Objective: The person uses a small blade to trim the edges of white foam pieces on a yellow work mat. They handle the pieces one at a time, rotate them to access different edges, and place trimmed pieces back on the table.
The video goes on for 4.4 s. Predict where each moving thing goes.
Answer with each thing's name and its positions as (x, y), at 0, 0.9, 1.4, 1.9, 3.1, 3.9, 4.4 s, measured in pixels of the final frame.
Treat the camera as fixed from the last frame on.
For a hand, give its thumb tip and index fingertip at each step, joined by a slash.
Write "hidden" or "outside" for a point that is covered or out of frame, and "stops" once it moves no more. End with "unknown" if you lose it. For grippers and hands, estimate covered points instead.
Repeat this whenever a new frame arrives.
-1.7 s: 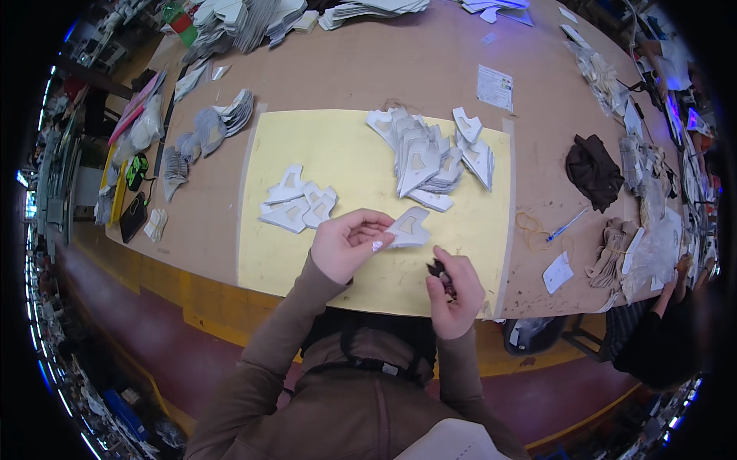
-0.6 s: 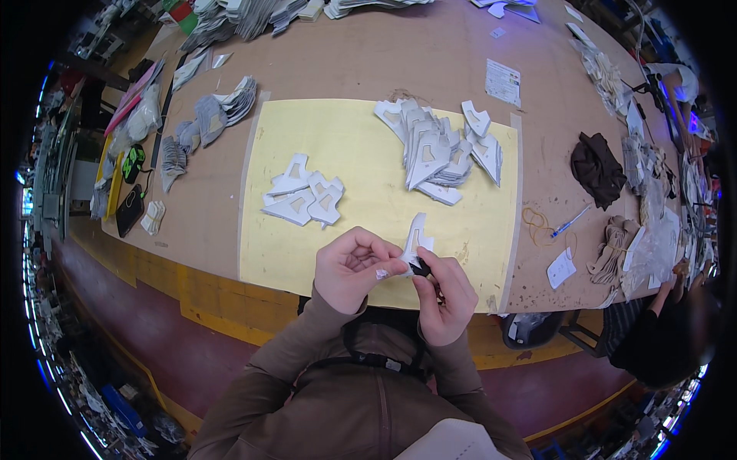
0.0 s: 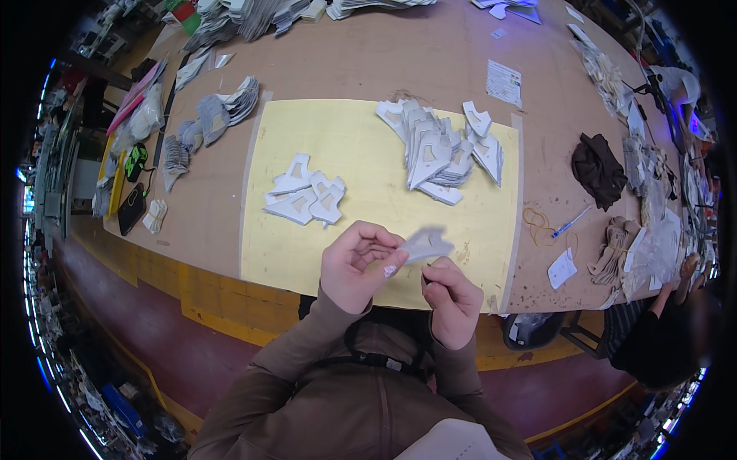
small black thread snips: (427, 278) (464, 294) (468, 292) (444, 265) (443, 272) (448, 266) (450, 263)
white foam cutout piece: (424, 245) hidden hidden (351, 211) stops
white foam cutout piece: (427, 156) (427, 156) (428, 169) (416, 222) (424, 246) (400, 234) (336, 201)
white foam cutout piece: hidden hidden (438, 148) (429, 231) stops
left hand: (400, 258)/(391, 240) (403, 188)/(396, 170) (410, 181)/(402, 174) (402, 232)/(400, 220) (406, 266)/(399, 239) (383, 242)/(376, 224) (412, 242)/(407, 220)
right hand: (419, 288)/(420, 266) (443, 299)/(448, 270) (450, 294)/(456, 270) (434, 268)/(436, 243) (425, 273)/(423, 255) (399, 290)/(382, 269) (443, 268)/(445, 242)

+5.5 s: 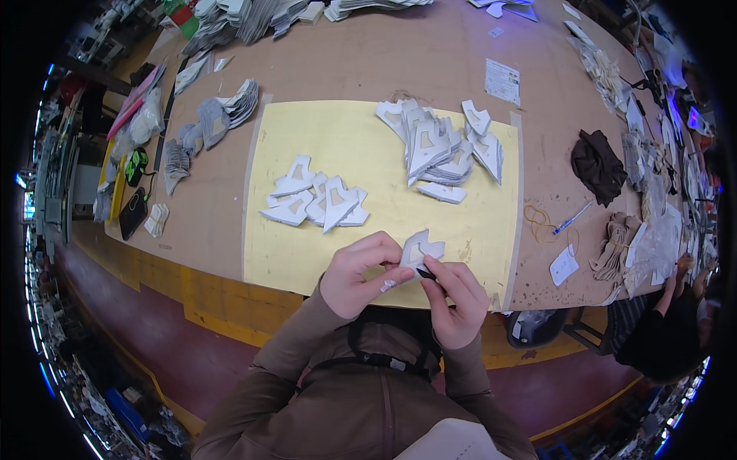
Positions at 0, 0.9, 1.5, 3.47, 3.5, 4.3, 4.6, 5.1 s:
small black thread snips: (428, 274) (432, 276) (441, 271) (405, 291) (405, 289) (414, 272) (415, 273) (431, 272)
white foam cutout piece: (339, 201) (339, 201) (339, 201) (369, 231) (373, 236) (400, 251) stops
white foam cutout piece: (418, 252) (420, 254) (418, 251) (294, 204) stops
left hand: (410, 276)/(400, 270) (412, 279)/(400, 273) (409, 273)/(402, 266) (356, 240)/(351, 225) (361, 246)/(357, 229) (382, 266)/(388, 245) (386, 269)/(388, 248) (389, 272)/(392, 248)
right hand: (424, 281)/(429, 256) (428, 283)/(430, 256) (426, 276)/(423, 258) (397, 294)/(394, 267) (399, 292)/(396, 265) (411, 278)/(412, 256) stops

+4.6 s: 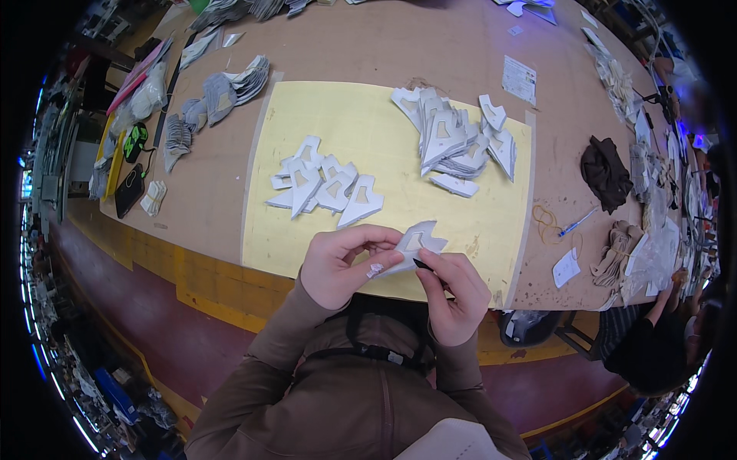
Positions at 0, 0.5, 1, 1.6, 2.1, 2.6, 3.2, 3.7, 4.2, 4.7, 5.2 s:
small black thread snips: (424, 266) (440, 265) (482, 254) (454, 263) (436, 284) (434, 264) stops
white foam cutout piece: (416, 244) (419, 246) (313, 187) (289, 168) (286, 179) stops
white foam cutout piece: hidden hidden hidden (333, 195) (417, 228) (427, 233) stops
left hand: (395, 260)/(397, 238) (397, 263)/(401, 238) (300, 198)/(300, 185) (326, 207)/(319, 188) (388, 239)/(392, 221) (405, 261)/(410, 240) (405, 264)/(411, 240) (405, 265)/(411, 244) (404, 264)/(409, 243) (400, 267)/(405, 247) (400, 267)/(405, 248)
right hand: (420, 271)/(423, 250) (420, 272)/(419, 253) (477, 259)/(480, 244) (453, 265)/(453, 246) (424, 282)/(432, 256) (426, 270)/(436, 242) (426, 273)/(438, 243) (428, 272)/(435, 245) stops

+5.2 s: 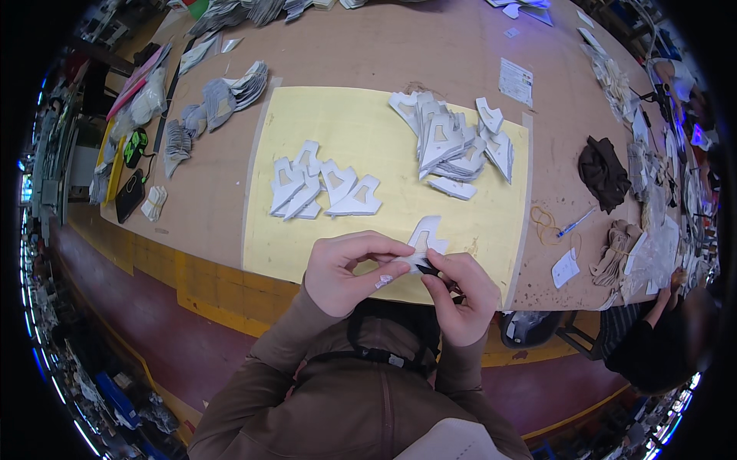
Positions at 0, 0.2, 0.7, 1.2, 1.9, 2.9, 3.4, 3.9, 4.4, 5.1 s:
small black thread snips: (430, 270) (430, 268) (453, 277) (452, 269) (476, 266) (482, 268) (477, 241) (464, 243) (455, 255) (425, 253)
white foam cutout piece: (424, 242) (424, 241) (430, 242) (405, 232) (349, 185) (395, 259) (307, 172) hidden hidden hidden
white foam cutout piece: hidden hidden hidden hidden hidden hidden hidden (424, 177) (401, 218) (414, 226)
greyish-white foam cutout piece: hidden hidden hidden hidden hidden hidden hidden (427, 184) (412, 174) (412, 174)
left hand: (399, 270)/(404, 251) (399, 272)/(404, 252) (408, 264)/(416, 241) (380, 248)/(385, 229) (361, 202)/(346, 168) (390, 272)/(393, 248) (319, 181)/(296, 140) (415, 184)/(405, 174) (389, 220)/(396, 195) (400, 253)/(404, 227)
right hand: (426, 276)/(431, 251) (425, 276)/(432, 248) (424, 262)/(434, 248) (430, 261)/(435, 255) (460, 263)/(461, 258) (491, 248)/(479, 245) (460, 238)/(464, 224) (450, 237)/(453, 222) (442, 251)/(445, 225) (417, 262)/(422, 234)

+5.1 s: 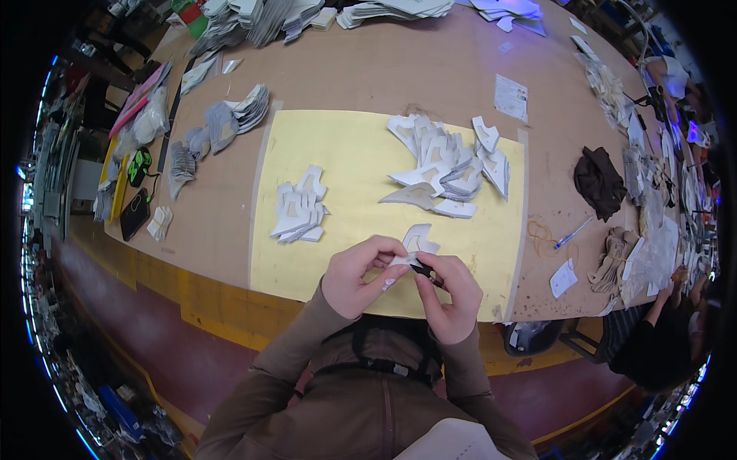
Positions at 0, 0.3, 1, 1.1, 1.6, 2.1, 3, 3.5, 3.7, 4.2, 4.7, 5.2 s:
small black thread snips: (426, 271) (424, 276) (427, 275) (429, 274) (429, 276) (423, 277) (425, 277) (426, 279) (425, 280) (425, 282) (437, 288) (430, 282)
left hand: (401, 272)/(405, 247) (402, 278)/(409, 246) (407, 282)/(410, 249) (408, 280)/(411, 249) (402, 273)/(410, 261) (400, 274)/(400, 269) (400, 278)/(410, 252) stops
right hand: (418, 280)/(422, 253) (419, 280)/(420, 258) (419, 283)/(423, 261) (419, 283)/(425, 260) (417, 284)/(427, 263) (413, 283)/(420, 266) (417, 284)/(422, 264) (417, 287)/(422, 266) (418, 287)/(423, 267) (417, 288)/(422, 267) (418, 287)/(425, 264) (419, 287)/(416, 268)

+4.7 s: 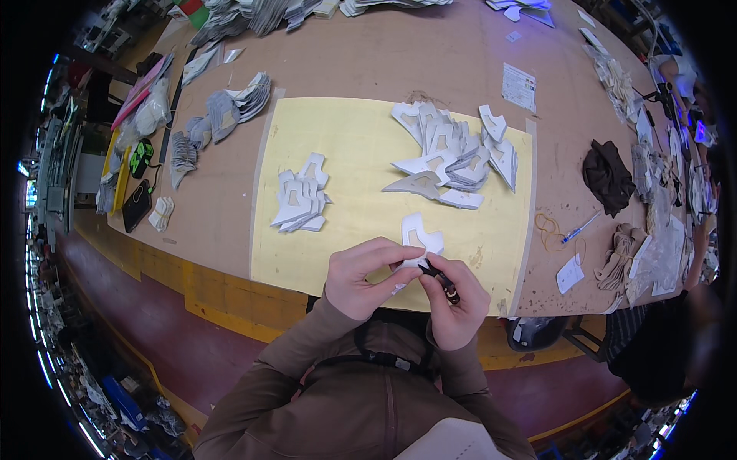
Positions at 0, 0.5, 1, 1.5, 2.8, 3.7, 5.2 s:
small black thread snips: (441, 281) (434, 275) (427, 269) (413, 279) (433, 259) (426, 267) (439, 289)
white foam cutout piece: (418, 240) (419, 242) (421, 239) (419, 237) (307, 193) stops
greyish-white foam cutout piece: (416, 185) (416, 185) (416, 185) (416, 185) (415, 241) (425, 241) (434, 246)
left hand: (411, 274)/(418, 249) (407, 273)/(417, 246) (411, 272)/(419, 243) (407, 261)/(413, 233) (400, 253)/(412, 240) (408, 267)/(412, 247) (414, 270)/(419, 248)
right hand: (421, 279)/(429, 256) (423, 280)/(420, 260) (424, 276)/(421, 258) (411, 292)/(404, 269) (428, 270)/(432, 242) (424, 275)/(427, 251) (432, 296)/(435, 276)

